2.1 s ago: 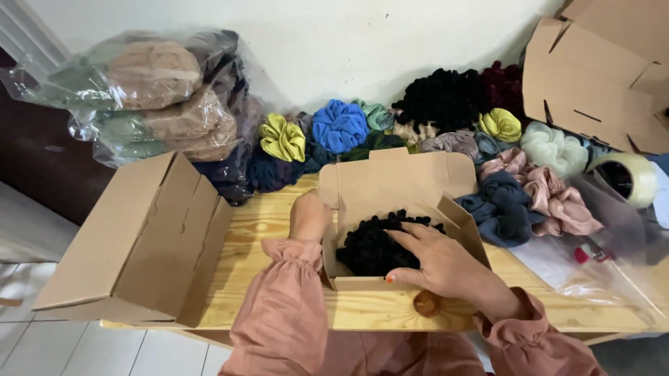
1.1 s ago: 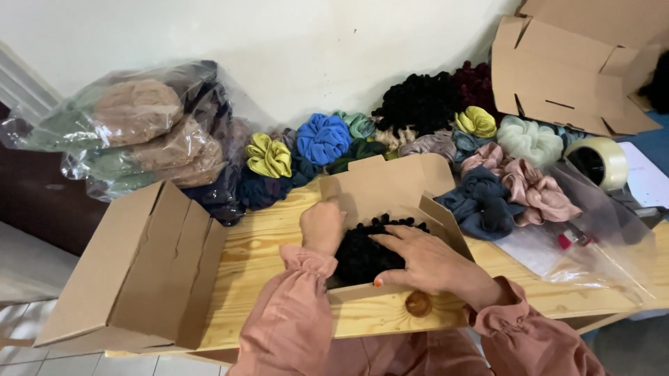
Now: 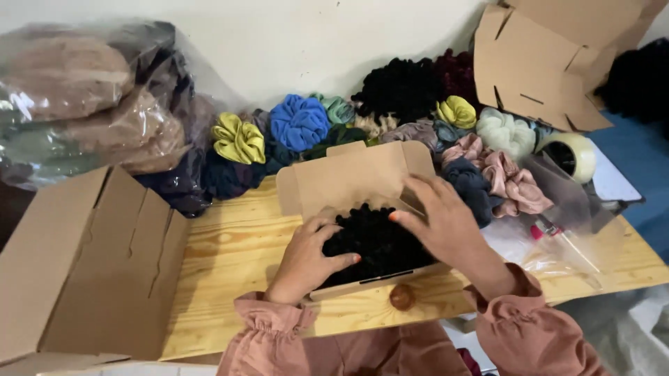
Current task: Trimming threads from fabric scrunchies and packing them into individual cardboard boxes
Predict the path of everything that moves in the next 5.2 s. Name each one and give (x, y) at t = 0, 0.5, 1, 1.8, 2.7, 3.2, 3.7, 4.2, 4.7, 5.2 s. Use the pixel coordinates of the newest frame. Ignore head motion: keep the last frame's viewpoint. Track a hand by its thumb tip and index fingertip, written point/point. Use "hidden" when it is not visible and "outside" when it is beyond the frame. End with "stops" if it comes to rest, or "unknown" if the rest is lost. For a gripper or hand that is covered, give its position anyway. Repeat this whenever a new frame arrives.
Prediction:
small cardboard mailer box: (366, 232) (369, 233) (368, 229) (375, 248) (363, 240) (363, 238) (365, 239) (366, 243) (372, 236) (379, 239)
black ruffled scrunchie: (374, 244) (358, 267) (353, 260) (361, 267) (373, 273) stops
left hand: (357, 260)/(342, 232) (359, 263)/(347, 227) (357, 260)/(346, 227) (355, 256)/(338, 223) (326, 271)/(291, 222) (329, 270)/(307, 233) (324, 268)/(301, 234) (326, 268)/(297, 233) (328, 270)/(292, 223) (313, 262)/(296, 227)
right hand: (389, 224)/(398, 185) (404, 198)/(399, 188) (423, 165)/(428, 158) (442, 234)/(449, 196) (399, 241)/(410, 211) (291, 209)/(286, 214) (297, 191)/(290, 205) (298, 206)/(291, 216) (311, 268)/(294, 241) (424, 244)/(417, 201)

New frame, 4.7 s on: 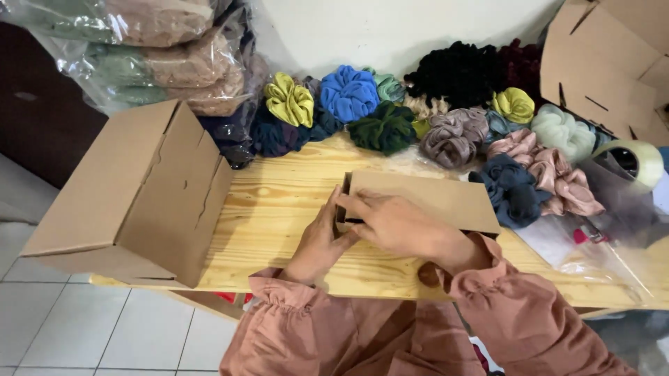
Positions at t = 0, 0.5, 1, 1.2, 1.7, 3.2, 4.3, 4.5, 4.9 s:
left hand: (368, 233)/(338, 184) (355, 223)/(340, 189) (364, 226)/(350, 200) (366, 229)/(347, 199) (367, 228)/(351, 196) (368, 225)/(351, 196) (373, 240)/(369, 204) (373, 241)/(369, 207) (378, 251)/(355, 191)
right hand: (354, 227)/(340, 200) (470, 223)/(469, 181) (482, 201)/(477, 185) (505, 215)/(494, 186) (489, 246)/(484, 216) (444, 240)/(440, 232) (424, 249)/(422, 226) (445, 248)/(451, 209) (454, 248)/(459, 207)

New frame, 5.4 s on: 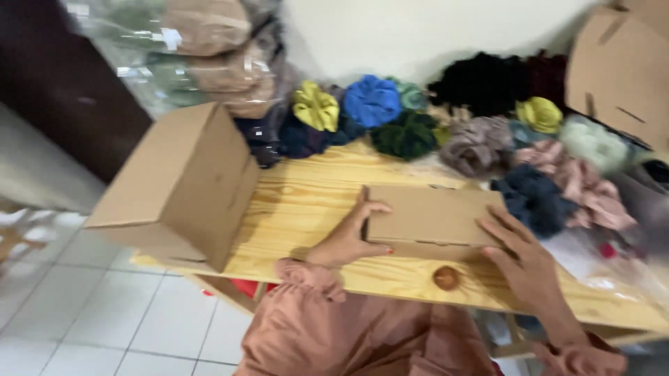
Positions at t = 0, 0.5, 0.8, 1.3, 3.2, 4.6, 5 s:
small cardboard mailer box: (433, 221) (390, 219) (288, 223) (276, 221) (279, 194) stops
black ruffled scrunchie: (481, 85) (481, 85) (481, 85) (481, 85) (481, 85) (475, 68) (444, 162)
black-handled thread snips: hidden (458, 194) (458, 194) (458, 194) (464, 150) (501, 135) (513, 145)
left hand: (390, 250)/(390, 208) (358, 269)/(341, 232) (298, 276)/(264, 254) (297, 283)/(256, 259) unknown
right hand: (485, 247)/(481, 220) (491, 248)/(505, 210) (484, 250)/(491, 217) (478, 253)/(484, 224) (458, 166)/(451, 153) (485, 151)/(483, 150) (489, 153)/(481, 157)

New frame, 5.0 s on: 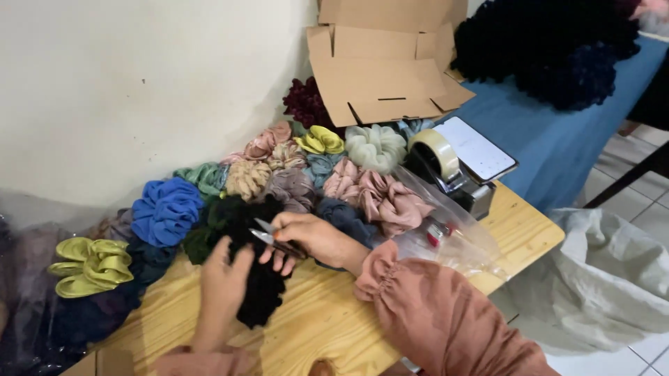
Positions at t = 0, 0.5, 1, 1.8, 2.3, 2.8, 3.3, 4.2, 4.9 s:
black ruffled scrunchie: (251, 259) (277, 288) (274, 296) (244, 279) (254, 270) (234, 274) (232, 271) (227, 265) (223, 269)
black-handled thread snips: (274, 238) (282, 230) (279, 225) (240, 271) (236, 281) (243, 275) (238, 271) (239, 263) (243, 269)
left hand: (245, 246)/(242, 244) (286, 285)/(283, 272) (288, 264)/(289, 291) (223, 259)/(237, 251) (231, 261)/(246, 245) (227, 258)/(235, 254) (246, 272)/(231, 253) (237, 281)/(222, 250) (224, 263)/(226, 258)
right hand: (276, 236)/(274, 242) (281, 229)/(284, 233) (283, 229)/(271, 228) (245, 269)/(233, 269) (245, 276)/(231, 278) (250, 271)/(231, 273) (248, 267)/(229, 268) (249, 260)/(227, 256) (254, 264)/(236, 265)

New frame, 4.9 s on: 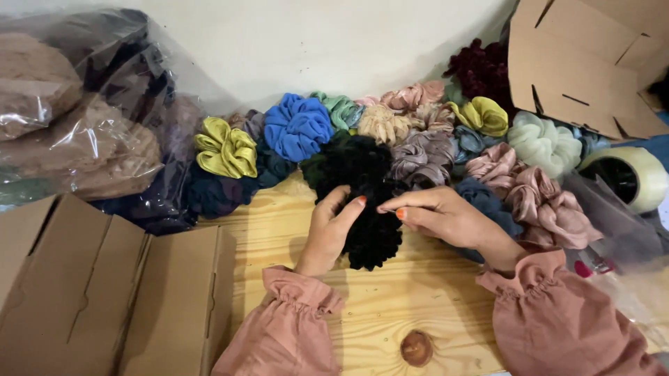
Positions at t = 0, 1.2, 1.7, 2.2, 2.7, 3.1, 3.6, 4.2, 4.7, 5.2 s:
black-handled thread snips: (395, 211) (399, 202) (399, 200) (400, 200) (396, 210) (394, 214) (396, 202) (392, 213) (395, 205) (404, 198)
left hand: (363, 197)/(362, 193) (360, 210)/(362, 195) (374, 210)/(369, 204) (363, 214)/(363, 200) (376, 210)/(363, 217) (369, 206)/(362, 211) (375, 217)/(368, 213) (364, 202)/(364, 214) (372, 219)/(359, 208) (357, 216)/(348, 187)
right hand: (407, 211)/(384, 204) (410, 205)/(390, 190) (408, 203)/(389, 193) (409, 200)/(393, 192) (407, 212)/(390, 198) (404, 215)/(386, 202) (407, 203)/(391, 198) (401, 215)/(385, 204) (405, 205)/(390, 201) (413, 201)/(396, 190)

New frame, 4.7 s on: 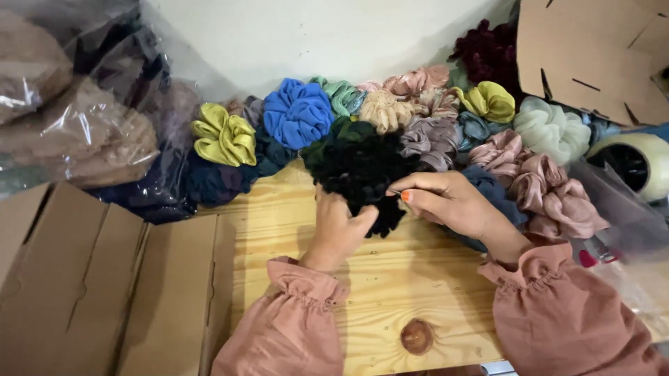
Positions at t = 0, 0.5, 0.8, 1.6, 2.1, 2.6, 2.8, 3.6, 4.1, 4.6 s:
black ruffled scrunchie: (364, 182) (363, 180) (366, 179) (368, 188) (372, 194) (365, 193) stops
black-handled thread snips: (397, 193) (407, 186) (405, 188) (402, 189) (412, 182) (398, 188) (400, 187) (394, 199) stops
left hand: (373, 208)/(360, 197) (358, 204)/(349, 175) (361, 204)/(348, 164) (367, 200)/(359, 185) (372, 204)/(369, 158) (375, 207)/(381, 194) (379, 198)/(371, 195) (379, 202)/(363, 188) (369, 197)/(361, 188) (378, 203)/(361, 190)
right hand: (407, 193)/(392, 189) (416, 189)/(398, 178) (413, 192)/(394, 186) (409, 190)/(391, 182) (422, 185)/(400, 169) (410, 190)/(392, 184) (410, 189)/(394, 181) (404, 202)/(385, 187) (405, 200)/(384, 187) (405, 196)/(390, 189)

